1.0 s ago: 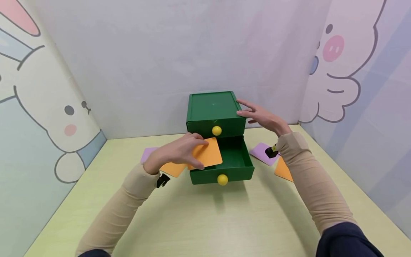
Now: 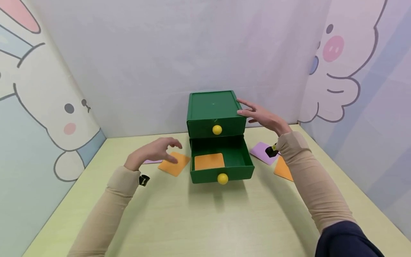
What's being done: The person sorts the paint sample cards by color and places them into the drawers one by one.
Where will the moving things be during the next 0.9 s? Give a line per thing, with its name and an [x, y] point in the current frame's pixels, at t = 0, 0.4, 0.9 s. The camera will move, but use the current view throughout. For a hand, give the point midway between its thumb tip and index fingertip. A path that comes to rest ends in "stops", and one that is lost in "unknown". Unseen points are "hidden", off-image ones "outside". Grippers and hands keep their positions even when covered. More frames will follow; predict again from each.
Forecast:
left hand: [179, 157] [174, 167] [177, 166]

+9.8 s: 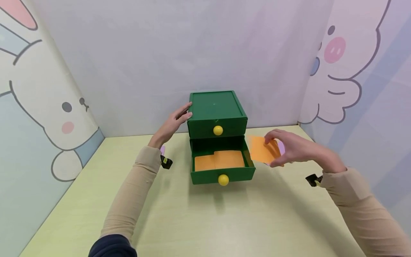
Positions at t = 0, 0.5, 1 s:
orange paint sample card: [266, 151] [238, 150] [229, 152]
right hand: [269, 157] [245, 156] [235, 157]

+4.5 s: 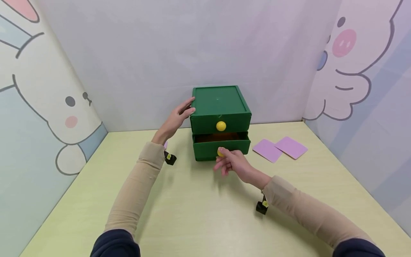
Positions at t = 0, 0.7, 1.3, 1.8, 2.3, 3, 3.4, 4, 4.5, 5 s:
green drawer with yellow knob: hidden [220, 154] [220, 154] [220, 154] [220, 154] [220, 157] [220, 160] [221, 167] [222, 171] [223, 173]
right hand: [218, 157] [217, 149] [215, 151] [216, 162] [217, 161] [216, 168] [217, 174] [218, 187] [220, 198] [222, 204]

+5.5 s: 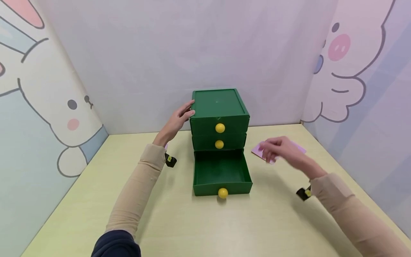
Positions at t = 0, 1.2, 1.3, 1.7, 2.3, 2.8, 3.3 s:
purple paint sample card: [293, 148] [286, 146] [284, 145] [271, 146] [261, 155] [242, 163] [232, 164]
right hand: [262, 152] [288, 147] [286, 147] [276, 150] [264, 163] [247, 171] [236, 172]

